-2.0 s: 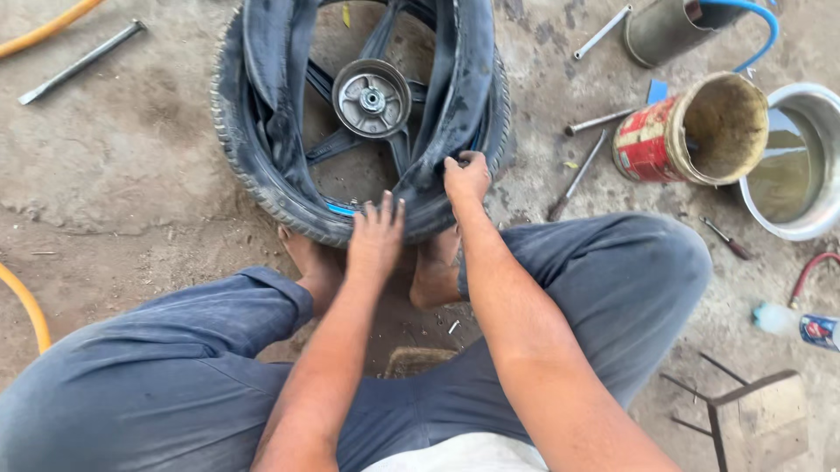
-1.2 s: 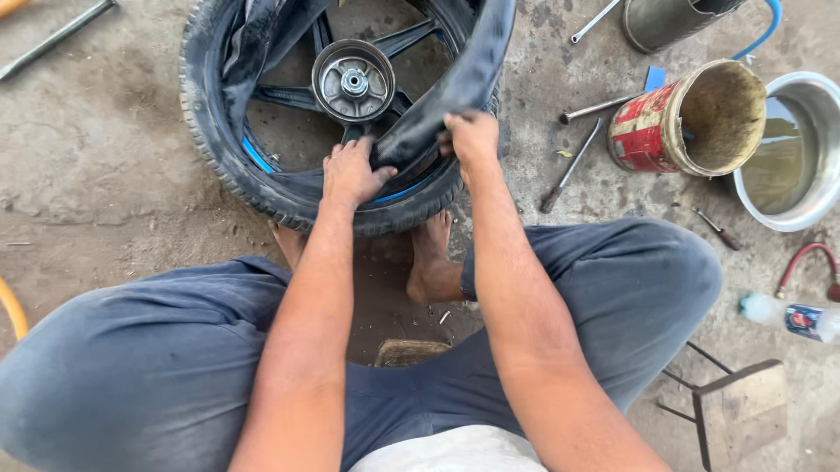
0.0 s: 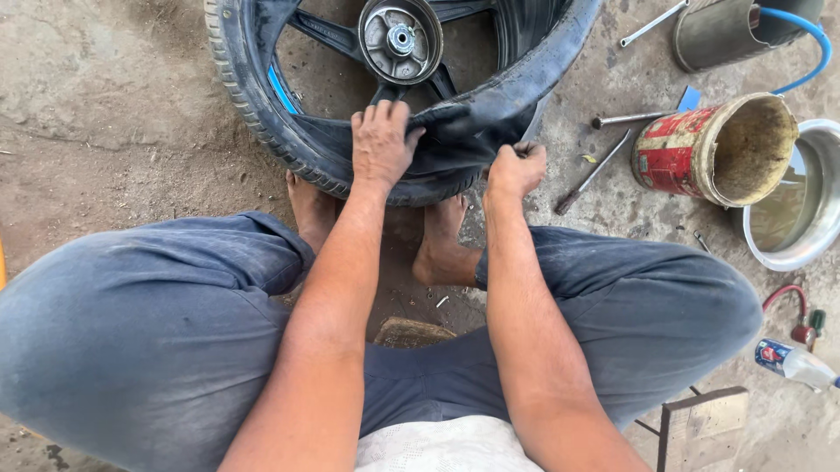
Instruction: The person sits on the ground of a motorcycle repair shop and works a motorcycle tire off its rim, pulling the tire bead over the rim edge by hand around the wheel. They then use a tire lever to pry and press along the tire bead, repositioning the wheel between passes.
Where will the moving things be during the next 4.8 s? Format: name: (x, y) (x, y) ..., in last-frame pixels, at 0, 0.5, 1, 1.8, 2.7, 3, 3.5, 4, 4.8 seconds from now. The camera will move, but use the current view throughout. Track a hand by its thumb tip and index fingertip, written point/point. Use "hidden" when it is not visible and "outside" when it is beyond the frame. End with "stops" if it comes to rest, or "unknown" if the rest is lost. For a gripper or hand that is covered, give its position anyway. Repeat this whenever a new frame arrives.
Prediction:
black rubber inner tube: (528, 81) (532, 72) (520, 76) (503, 42) (521, 61) (528, 66) (524, 66) (524, 71) (528, 56)
left hand: (421, 131)/(402, 112) (428, 170)/(409, 124) (437, 153)/(413, 115) (422, 66)/(402, 65) (399, 148)/(401, 95) (394, 144)/(402, 132) (372, 155)/(374, 146) (376, 157)/(378, 155) (374, 159)/(376, 158)
right hand: (509, 147)/(517, 145) (506, 124)/(517, 119) (531, 117)/(529, 123) (426, 115)/(446, 113) (447, 126)/(455, 138) (421, 124)/(435, 116) (403, 148)/(400, 146) (405, 163)/(406, 159) (398, 171)/(400, 158)

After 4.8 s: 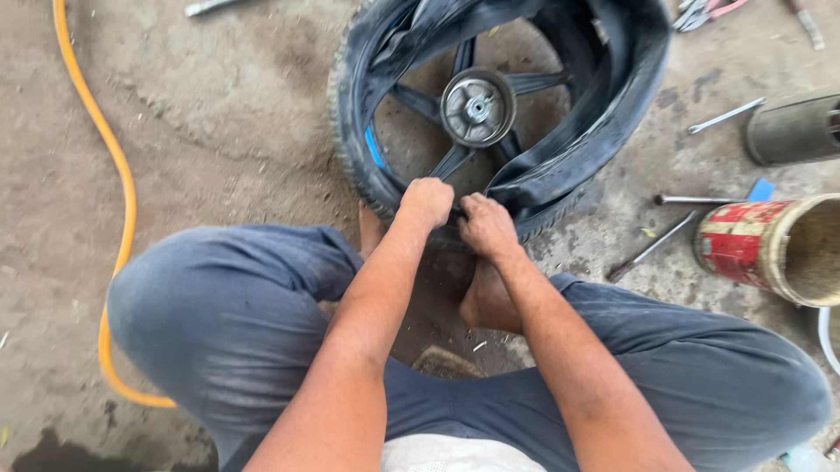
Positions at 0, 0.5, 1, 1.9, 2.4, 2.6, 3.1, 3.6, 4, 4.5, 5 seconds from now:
black rubber inner tube: (597, 131) (594, 121) (588, 136) (583, 139) (576, 150) (574, 161) (543, 178) (566, 169) (569, 132) (585, 154) (616, 129)
left hand: (439, 203)/(441, 202) (447, 216)/(441, 209) (393, 193)/(396, 184) (409, 212)/(407, 209) (406, 228)/(417, 215) (382, 178)/(382, 172) (392, 173)/(394, 163) (486, 205)/(474, 179) (492, 197)/(476, 176) (490, 197)/(479, 176) (517, 197)/(499, 175)
right hand: (460, 216)/(464, 205) (452, 207)/(457, 208) (443, 211)/(454, 217) (438, 223)/(456, 213) (442, 204)/(452, 202) (419, 178)/(426, 177) (497, 369)/(468, 335) unknown

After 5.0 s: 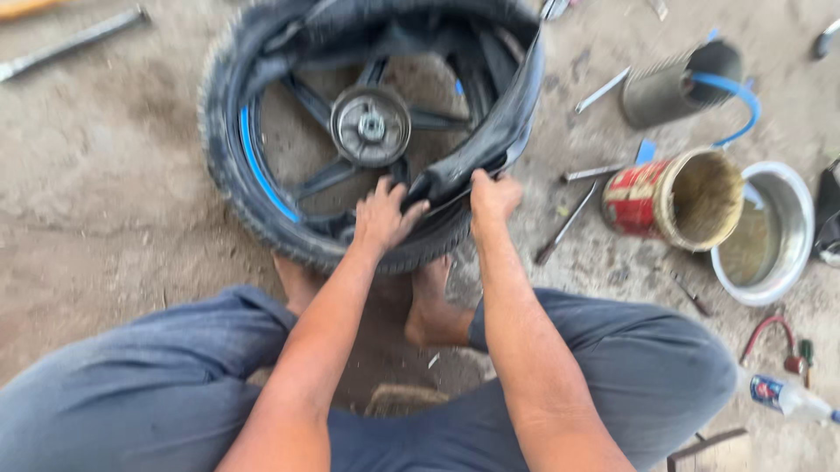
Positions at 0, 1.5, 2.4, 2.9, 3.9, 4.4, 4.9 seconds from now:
black rubber inner tube: (505, 128) (494, 120) (489, 133) (485, 134) (482, 113) (483, 106) (483, 105)
left hand: (430, 211)/(407, 193) (381, 230)/(366, 222) (301, 214)/(299, 209) (310, 238)/(317, 222) (320, 268)/(327, 227) (321, 257)/(330, 232) (320, 269)/(329, 227)
right hand: (478, 171)/(482, 176) (383, 220)/(393, 215) (347, 264)/(353, 224) (344, 284)/(352, 243) (334, 269)/(342, 224) (328, 271)/(344, 228) (325, 272)/(341, 221)

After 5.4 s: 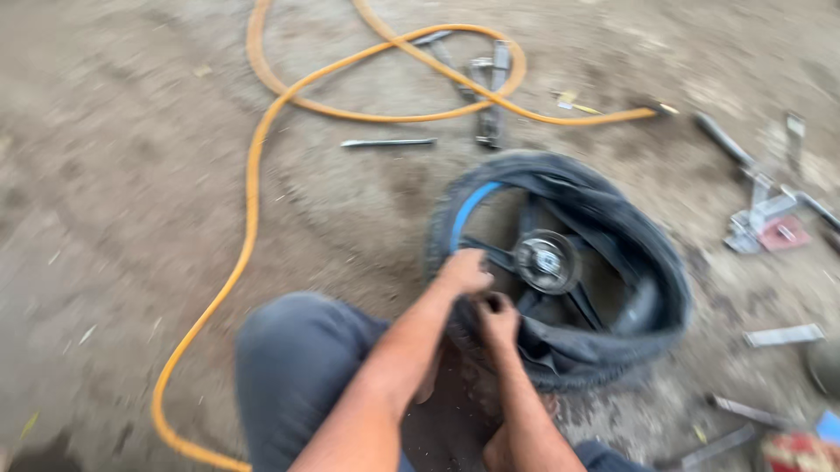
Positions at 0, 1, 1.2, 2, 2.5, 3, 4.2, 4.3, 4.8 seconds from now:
motorcycle wheel with black tire and blue rim stripe: (545, 264) (477, 249) (511, 246) (531, 261) stops
black rubber inner tube: (643, 275) hidden hidden (620, 253) (634, 311) (620, 329) (617, 330) (618, 330) (630, 322)
left hand: (488, 278)/(485, 269) (479, 286)/(473, 273) (481, 283)/(477, 273) (491, 311)/(491, 304) (546, 357)/(531, 330) (549, 340)/(530, 324) (537, 341)/(530, 321) (539, 337)/(529, 317) (525, 342)/(527, 313)
right hand: (476, 298)/(480, 293) (457, 309)/(463, 303) (460, 311)/(466, 305) (498, 354)/(490, 313) (625, 338)/(642, 353) (619, 331)/(645, 348) (603, 360)/(641, 349) (617, 359)/(651, 352) (649, 328)/(686, 311)

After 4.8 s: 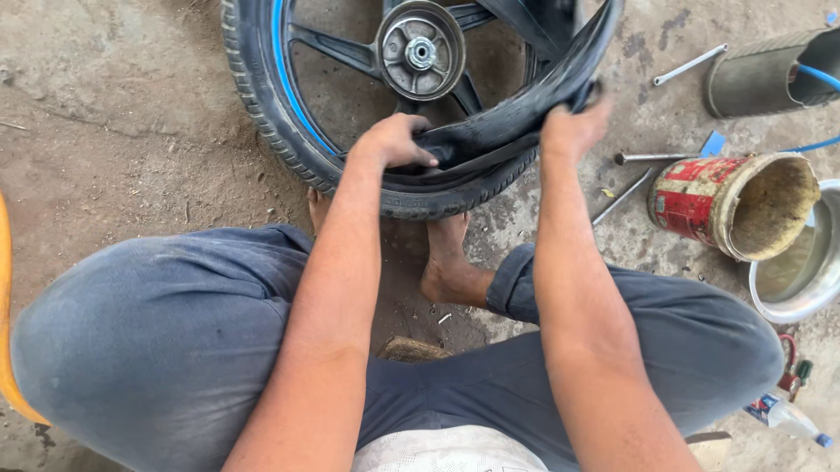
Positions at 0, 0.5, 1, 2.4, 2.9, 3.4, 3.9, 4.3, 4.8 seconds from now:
black rubber inner tube: (545, 98) (552, 90) (559, 76) (533, 28) (520, 47) (508, 12) (511, 8) (509, 16) (508, 44)
left hand: (434, 163)/(428, 125) (445, 162)/(428, 135) (414, 160)/(412, 135) (405, 173)/(391, 164) (395, 183)/(385, 154) (358, 161)/(357, 150) (369, 181)/(371, 162) (369, 219)/(373, 181) (355, 111)/(347, 102)
right hand: (566, 99)/(605, 64) (640, 68)/(661, 62) (448, 153)/(442, 130) (417, 164)/(428, 163) (413, 177)/(422, 154) (383, 221)/(394, 165) (383, 219)/(397, 177) (377, 217)/(392, 181) (351, 148)/(367, 139)

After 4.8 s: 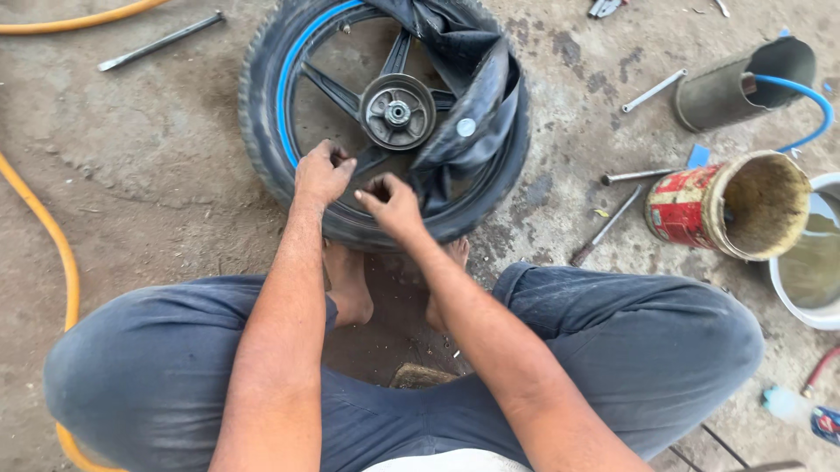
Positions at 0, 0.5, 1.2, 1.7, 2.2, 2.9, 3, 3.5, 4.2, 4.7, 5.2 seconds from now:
black rubber inner tube: (479, 98) (483, 127) (482, 142) (466, 117) (471, 129) (474, 123) (470, 112) (473, 116) (476, 124) stops
left hand: (357, 169)/(350, 163) (408, 176)/(409, 170) (420, 203)/(419, 186) (409, 173)/(404, 155) (411, 192)/(402, 175) (438, 195)/(414, 185) (440, 199)/(413, 184) (425, 215)/(417, 190) (418, 217)/(411, 195) (413, 219)/(405, 200) (425, 250)/(400, 217)
right hand: (354, 198)/(368, 190) (521, 153)/(523, 148) (481, 177)/(510, 163) (500, 172)/(518, 135) (488, 162)/(503, 127) (496, 139)/(508, 134) (501, 141)/(520, 132) (423, 184)/(409, 158) (431, 198)/(423, 183) (426, 207)/(416, 190) (420, 212)/(418, 191)

